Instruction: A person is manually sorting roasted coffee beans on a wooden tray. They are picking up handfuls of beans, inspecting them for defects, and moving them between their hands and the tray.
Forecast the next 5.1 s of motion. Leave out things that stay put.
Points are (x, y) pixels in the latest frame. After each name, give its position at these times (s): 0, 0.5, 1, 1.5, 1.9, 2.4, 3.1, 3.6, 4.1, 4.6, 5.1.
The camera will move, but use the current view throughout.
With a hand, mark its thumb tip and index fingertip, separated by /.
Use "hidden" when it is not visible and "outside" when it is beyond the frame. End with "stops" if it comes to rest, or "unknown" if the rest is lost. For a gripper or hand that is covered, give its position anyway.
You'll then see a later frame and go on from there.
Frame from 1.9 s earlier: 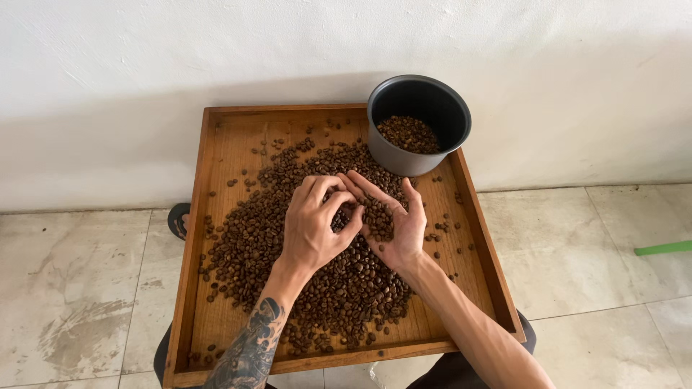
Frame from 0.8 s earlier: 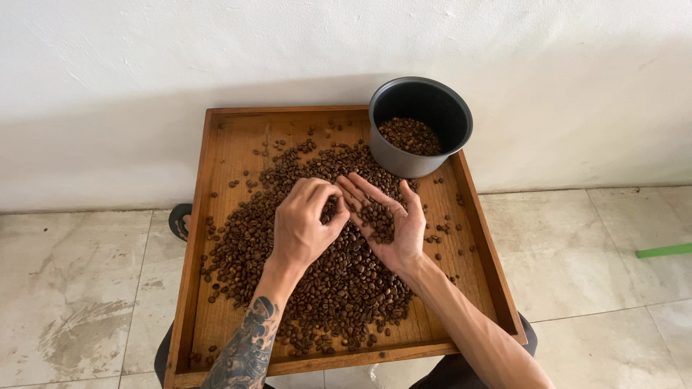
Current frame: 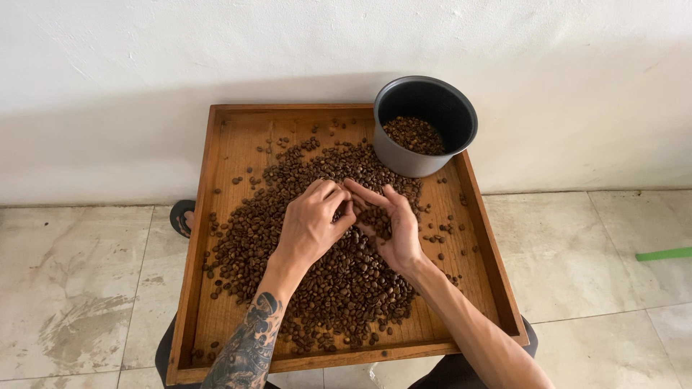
handful of roasted coffee beans: hidden hidden hidden hidden hidden hidden hidden (367, 206) (378, 204) (388, 213) (388, 216)
left hand: (352, 202)/(348, 202) (340, 199)/(338, 199) (338, 202)/(338, 202) (349, 201)/(349, 196) (387, 285)/(392, 244) (317, 192)/(317, 187) (318, 201)/(305, 213) (318, 187)/(325, 205) (327, 186)/(325, 187) (393, 245)/(399, 200) (385, 234)/(385, 189)
right hand: (389, 185)/(347, 180) (361, 203)/(354, 194) (359, 202)/(358, 198) (376, 198)/(355, 194) (430, 94)/(432, 76) (356, 260)/(344, 284) (381, 198)/(376, 202) (389, 176)/(354, 188) (412, 170)/(366, 167) (427, 175)/(375, 163) (440, 181)/(383, 174)

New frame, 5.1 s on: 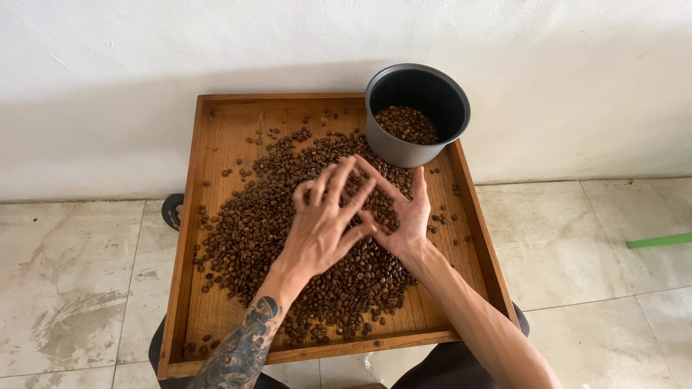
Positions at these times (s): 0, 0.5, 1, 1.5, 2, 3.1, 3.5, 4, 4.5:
handful of roasted coffee beans: hidden hidden hidden hidden hidden (362, 186) (371, 195) stops
left hand: (376, 226)/(376, 180) (386, 243)/(392, 199) (388, 254)/(396, 208) (294, 182)/(284, 177) (332, 213)/(334, 213) (295, 173)/(297, 175) (368, 210)/(370, 167) (371, 216)/(365, 168) (368, 217)/(367, 170)
right hand: (431, 172)/(374, 165) (440, 168)/(365, 158) (445, 156)/(368, 157) (354, 193)/(347, 184) (352, 215)/(349, 217) (394, 158)/(353, 151) (411, 163)/(357, 143) (436, 168)/(361, 142) (436, 167)/(363, 144)

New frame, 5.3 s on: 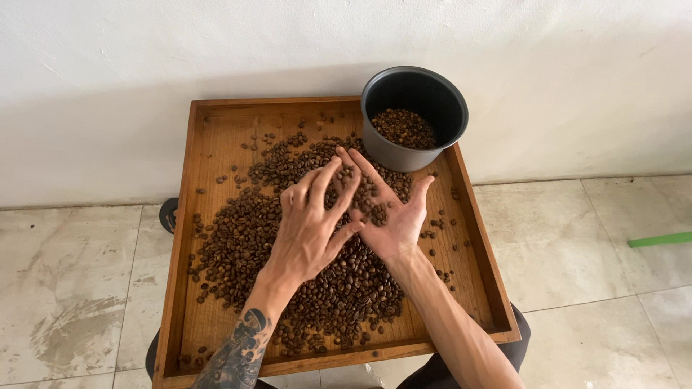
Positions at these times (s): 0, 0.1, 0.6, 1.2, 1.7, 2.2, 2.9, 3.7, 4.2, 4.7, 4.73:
left hand: (363, 224)/(362, 178) (367, 233)/(371, 184) (364, 228)/(365, 183) (355, 213)/(358, 204) (358, 201)/(354, 200) (350, 210)/(358, 205) (348, 210)/(358, 203) (336, 193)/(344, 182) (372, 253)/(366, 225) (310, 193)/(310, 184) (305, 192)/(303, 183)
right hand: (441, 174)/(359, 150) (441, 179)/(357, 156) (440, 178)/(355, 156) (437, 174)/(353, 154) (435, 168)/(345, 152) (437, 170)/(348, 152) (431, 169)/(341, 154) (348, 189)/(336, 192) (393, 103)/(388, 92) (391, 218)/(396, 229) (393, 219)/(400, 233)

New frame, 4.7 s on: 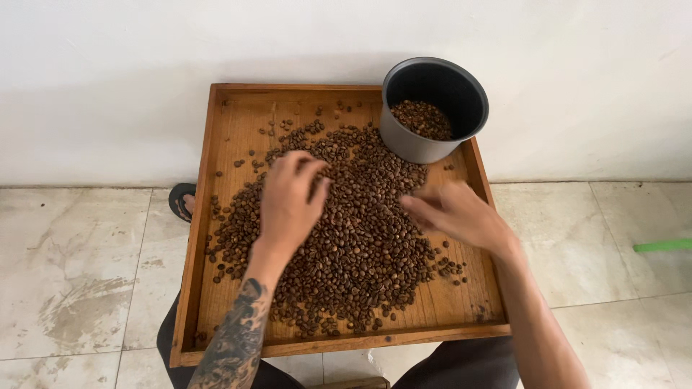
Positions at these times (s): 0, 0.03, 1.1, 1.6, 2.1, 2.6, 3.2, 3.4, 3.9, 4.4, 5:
handful of roasted coffee beans: hidden hidden (378, 191) (388, 196) stops
left hand: (326, 178)/(325, 169) (321, 176)/(319, 168) (309, 155)/(318, 153) (402, 245)/(409, 199) (366, 198)/(360, 159) (364, 199)/(370, 167) (367, 205)/(371, 182) (368, 209)/(375, 197) (368, 207)/(370, 201) (369, 196)/(368, 197) (363, 209)/(375, 197)
right hand: (407, 205)/(411, 217) (409, 206)/(414, 221) (410, 160)/(367, 144) (413, 169)/(376, 143) (411, 168)/(372, 145) (410, 173)/(373, 150) (413, 168)/(374, 145) (414, 170)/(375, 147) (413, 169)/(372, 146) (411, 170)/(374, 151) (417, 169)/(376, 145)

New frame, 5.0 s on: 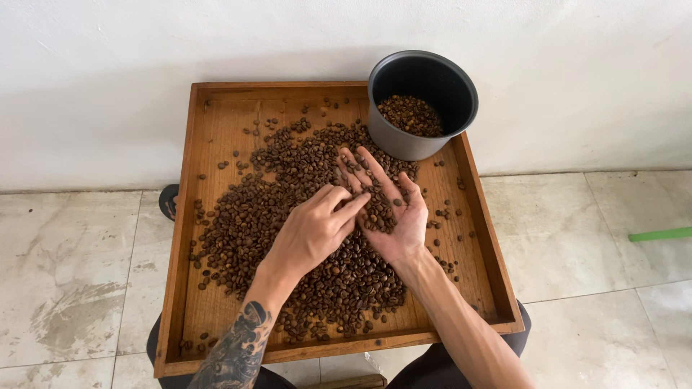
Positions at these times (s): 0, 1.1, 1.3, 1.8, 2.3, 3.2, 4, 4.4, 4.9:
handful of roasted coffee beans: hidden hidden hidden hidden hidden (378, 187) (382, 201) (381, 206) (380, 208)
left hand: (352, 214)/(364, 201) (322, 181)/(326, 174) (322, 183)/(327, 173) (321, 178)/(320, 162) (321, 184)/(320, 177) (299, 163)/(308, 164) (393, 259)/(401, 215) (375, 229)/(381, 181) (370, 227)/(374, 185)
right hand: (405, 173)/(364, 149) (350, 194)/(326, 183) (351, 201)/(331, 198) (392, 143)/(365, 139) (412, 143)/(409, 172) (401, 157)/(369, 144) (400, 164)/(364, 140) (415, 189)/(383, 164) (448, 166)/(365, 145)

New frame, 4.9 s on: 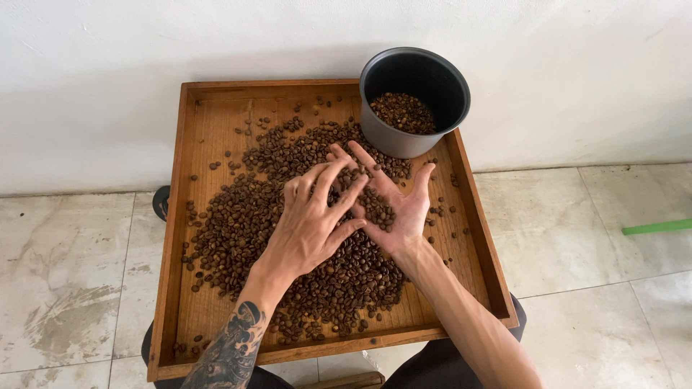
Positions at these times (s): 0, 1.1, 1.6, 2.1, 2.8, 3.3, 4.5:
left hand: (364, 225)/(367, 182) (372, 231)/(374, 186) (356, 216)/(355, 179) (342, 205)/(348, 188) (351, 200)/(348, 199) (338, 195)/(340, 189) (306, 181)/(302, 161)
right hand: (441, 162)/(358, 142) (440, 164)/(358, 146) (438, 160)/(358, 141) (440, 154)/(352, 138) (429, 155)/(342, 142) (423, 158)/(335, 146) (391, 106)/(391, 101)

